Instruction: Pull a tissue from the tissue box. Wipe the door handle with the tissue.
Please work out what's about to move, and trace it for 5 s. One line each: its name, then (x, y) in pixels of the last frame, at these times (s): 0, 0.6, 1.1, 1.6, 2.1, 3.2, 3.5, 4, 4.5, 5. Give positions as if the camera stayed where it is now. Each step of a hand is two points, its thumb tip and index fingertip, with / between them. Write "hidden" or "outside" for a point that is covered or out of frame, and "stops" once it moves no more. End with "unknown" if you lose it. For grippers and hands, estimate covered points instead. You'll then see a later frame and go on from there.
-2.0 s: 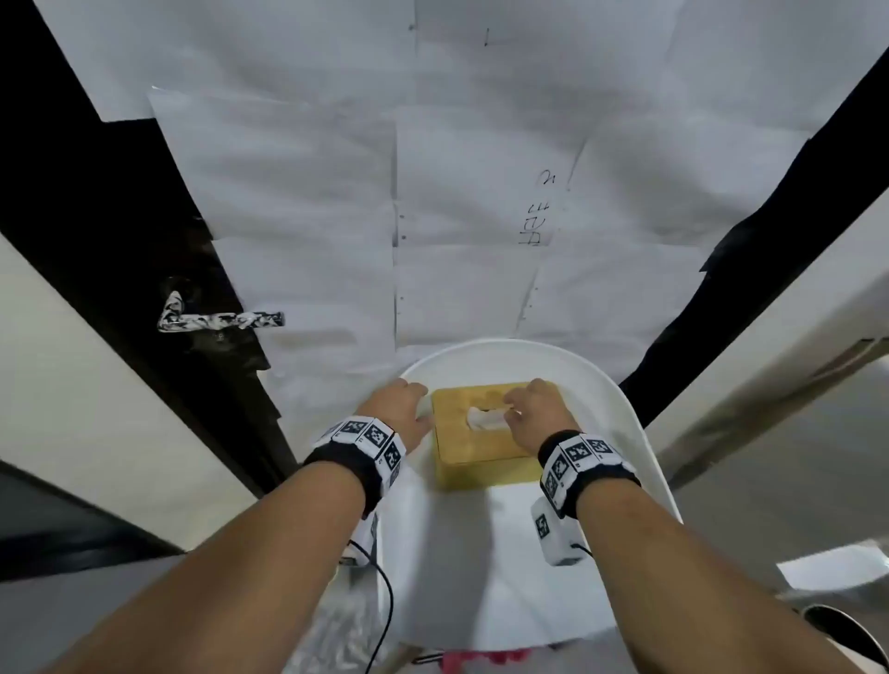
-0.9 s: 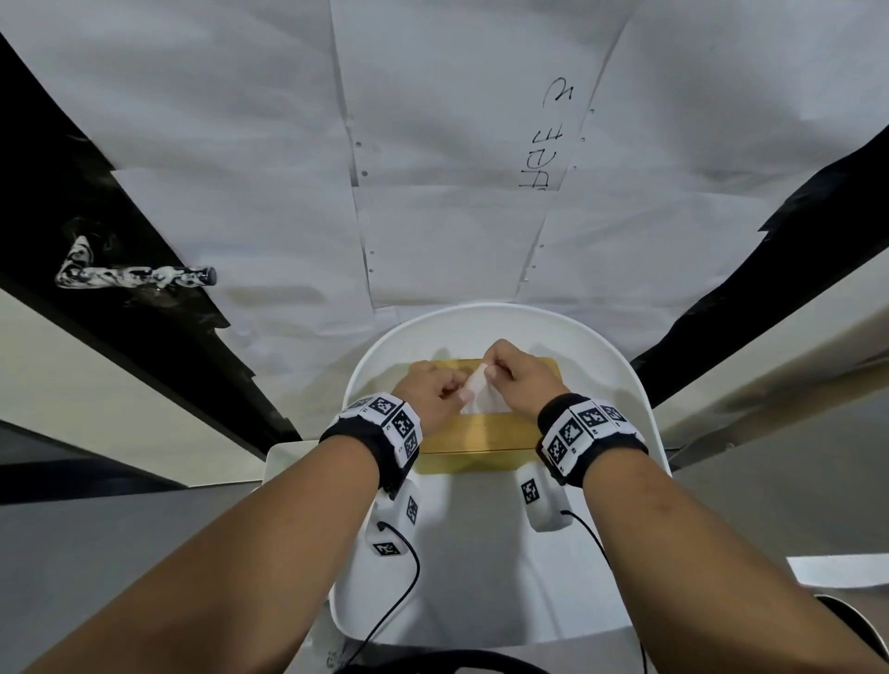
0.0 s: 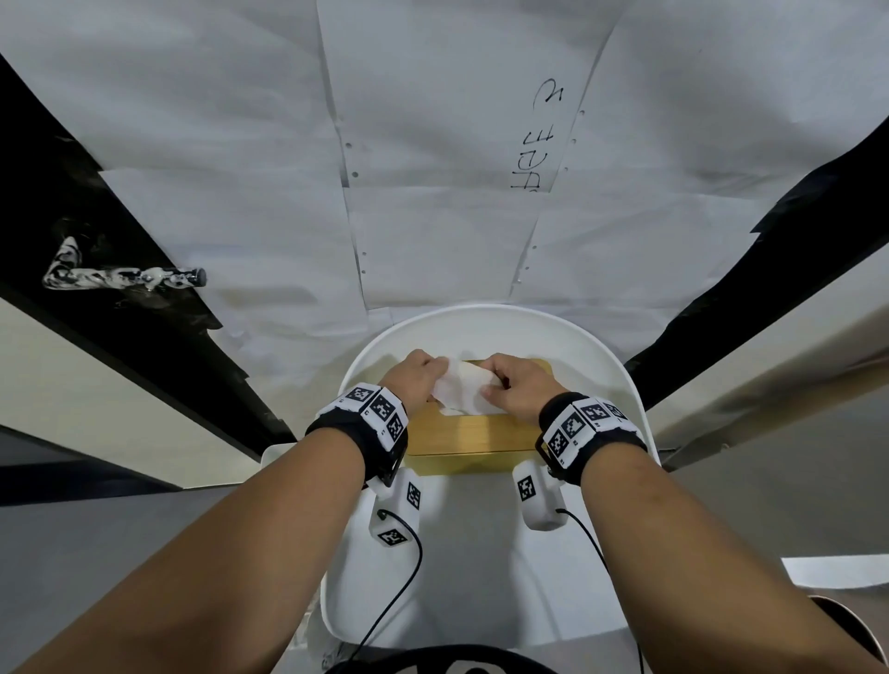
white tissue: (465, 388) (452, 387) (424, 395) (335, 370) (191, 357) outside outside outside outside outside
left hand: (440, 363)/(436, 373) (413, 365)/(417, 368) (378, 356)/(379, 374) (289, 353)/(297, 356) (144, 326)/(132, 349) outside outside outside outside outside
right hand: (482, 389)/(478, 381) (488, 379)/(497, 395) (443, 369)/(462, 405) (375, 359)/(393, 381) (234, 345)/(241, 372) outside outside outside outside outside

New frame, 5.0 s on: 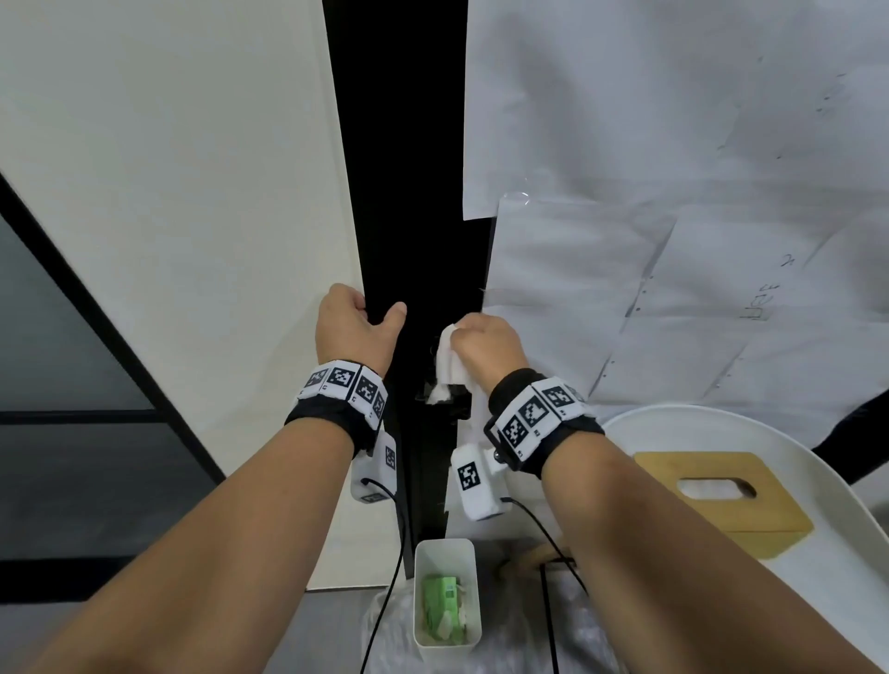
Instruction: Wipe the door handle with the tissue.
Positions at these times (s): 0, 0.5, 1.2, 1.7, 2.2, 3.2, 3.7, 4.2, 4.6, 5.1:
white tissue: (447, 364) (538, 340) (500, 377) (511, 379) (515, 376) (523, 364) (512, 377) (508, 376) (534, 374) (508, 389)
left hand: (398, 303)/(367, 307) (389, 306)/(367, 315) (389, 311)/(367, 318) (391, 314)/(366, 319) (394, 338)/(373, 345) stops
right hand: (462, 341)/(457, 349) (554, 324)/(552, 326) (510, 379)/(512, 387) (533, 387)/(524, 385) (536, 378)/(524, 382) (542, 369)/(531, 374) (540, 382)/(521, 379) (538, 381)/(517, 375) (540, 371)/(543, 392) (523, 388)/(516, 391)

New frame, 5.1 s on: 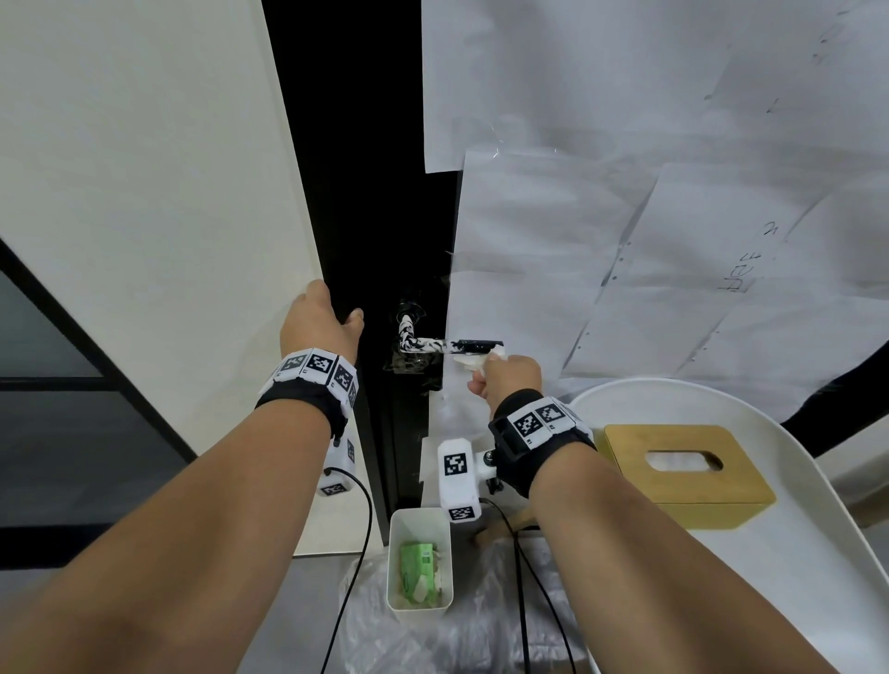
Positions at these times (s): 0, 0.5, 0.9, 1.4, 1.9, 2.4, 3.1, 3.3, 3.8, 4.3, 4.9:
white tissue: (476, 359) (506, 311) (491, 343) (482, 323) (493, 337) (468, 336) (462, 328) (460, 329) (454, 332) (448, 334) (467, 331)
right hand: (492, 358)/(485, 361) (515, 321)/(522, 334) (513, 358)/(501, 357) (499, 320)/(486, 321) (517, 340)/(504, 323) (483, 339)/(469, 335) (481, 323)/(469, 320) (487, 339)/(484, 338) (475, 327)/(460, 320) (471, 328)/(457, 329) (488, 322)/(471, 315)

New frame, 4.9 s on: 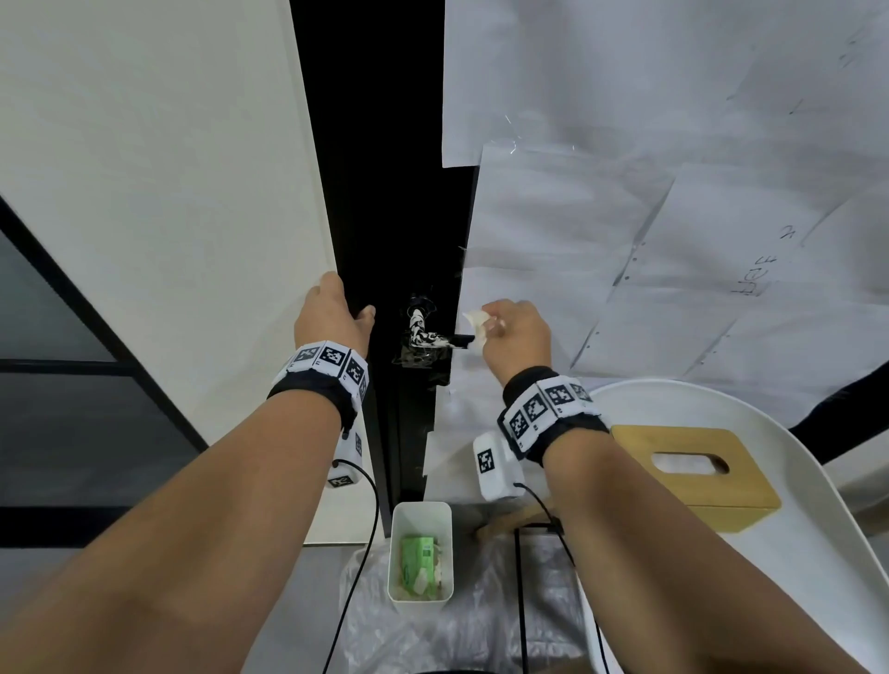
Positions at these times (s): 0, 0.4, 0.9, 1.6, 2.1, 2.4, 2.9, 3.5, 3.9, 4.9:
white tissue: (478, 327) (484, 349) (463, 328) (451, 335) (477, 372) (438, 350) (496, 339) (461, 334) (444, 343) (448, 340)
right hand: (499, 319)/(482, 311) (498, 339)/(493, 334) (485, 318)/(471, 315) (476, 329)/(460, 330) (486, 374)/(482, 370) (448, 366)/(449, 356) (513, 344)/(502, 329) (483, 336)/(470, 325) (468, 359)/(453, 346) (467, 331)/(452, 326)

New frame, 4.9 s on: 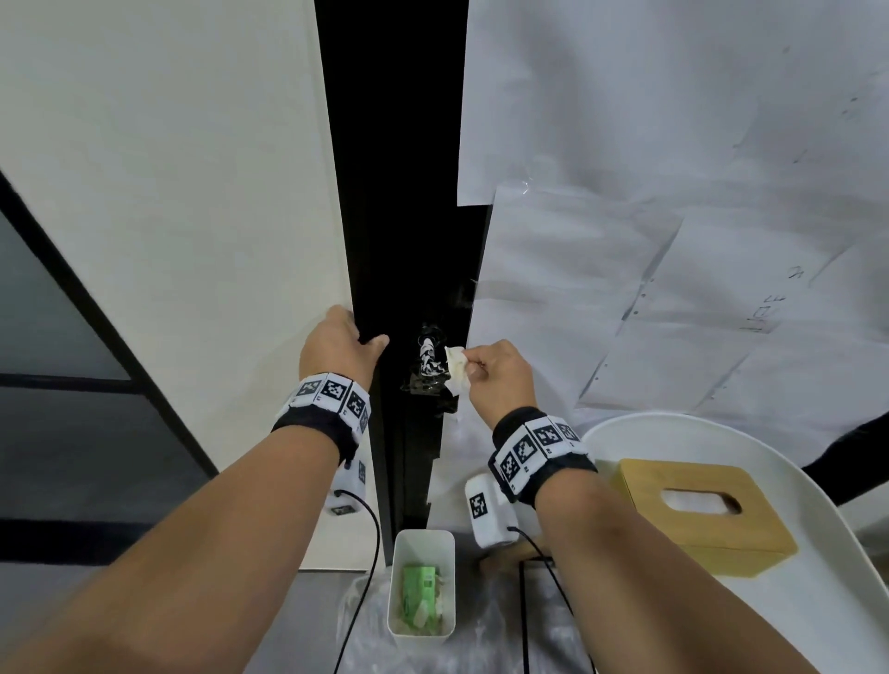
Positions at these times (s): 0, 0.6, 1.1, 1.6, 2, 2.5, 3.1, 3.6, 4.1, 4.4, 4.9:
white tissue: (457, 370) (432, 348) (426, 353) (451, 349) (444, 353) (447, 361) (448, 344) (450, 351) (429, 354) stops
left hand: (381, 332)/(354, 333) (405, 347)/(409, 336) (410, 344)/(413, 351) (398, 357)/(398, 368) (393, 349)/(401, 348) (424, 351)/(438, 341) (411, 332)/(396, 344) (405, 344)/(414, 326) (424, 319)/(435, 327) (422, 356)/(424, 323) (420, 356)/(426, 322)
right hand: (477, 362)/(462, 356) (448, 343)/(428, 335) (441, 347)/(418, 334) (509, 328)/(483, 321) (489, 321)/(466, 318) (472, 324)/(446, 321) (507, 327)/(485, 322) (491, 339)/(488, 321) (452, 334)/(456, 305) (468, 354)/(452, 329) (463, 341)/(462, 328)

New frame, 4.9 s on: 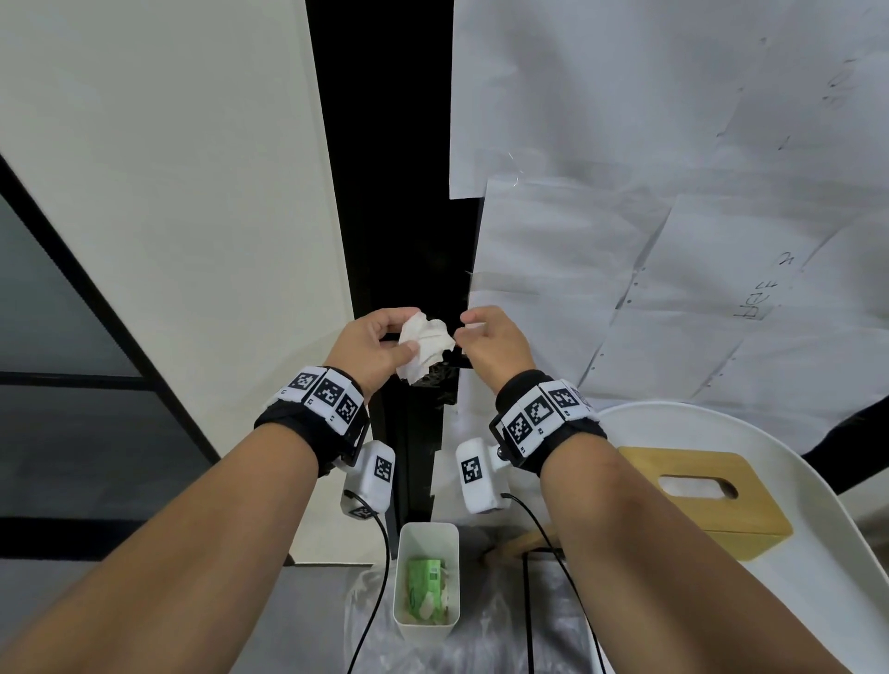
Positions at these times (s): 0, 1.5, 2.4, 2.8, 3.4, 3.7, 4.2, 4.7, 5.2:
white tissue: (424, 345) (447, 355) (416, 343) (436, 354) (429, 348) (414, 346) (434, 330) (438, 340) (428, 326)
left hand: (417, 346)/(422, 313) (453, 360)/(432, 334) (410, 342)/(406, 346) (424, 349)/(425, 342) (430, 344)/(417, 350) (409, 339)/(402, 344) (418, 319)/(427, 313) (428, 329)/(432, 328) (411, 319)/(420, 314)
right hand: (459, 331)/(457, 318) (486, 362)/(478, 352) (496, 369)/(479, 357) stops

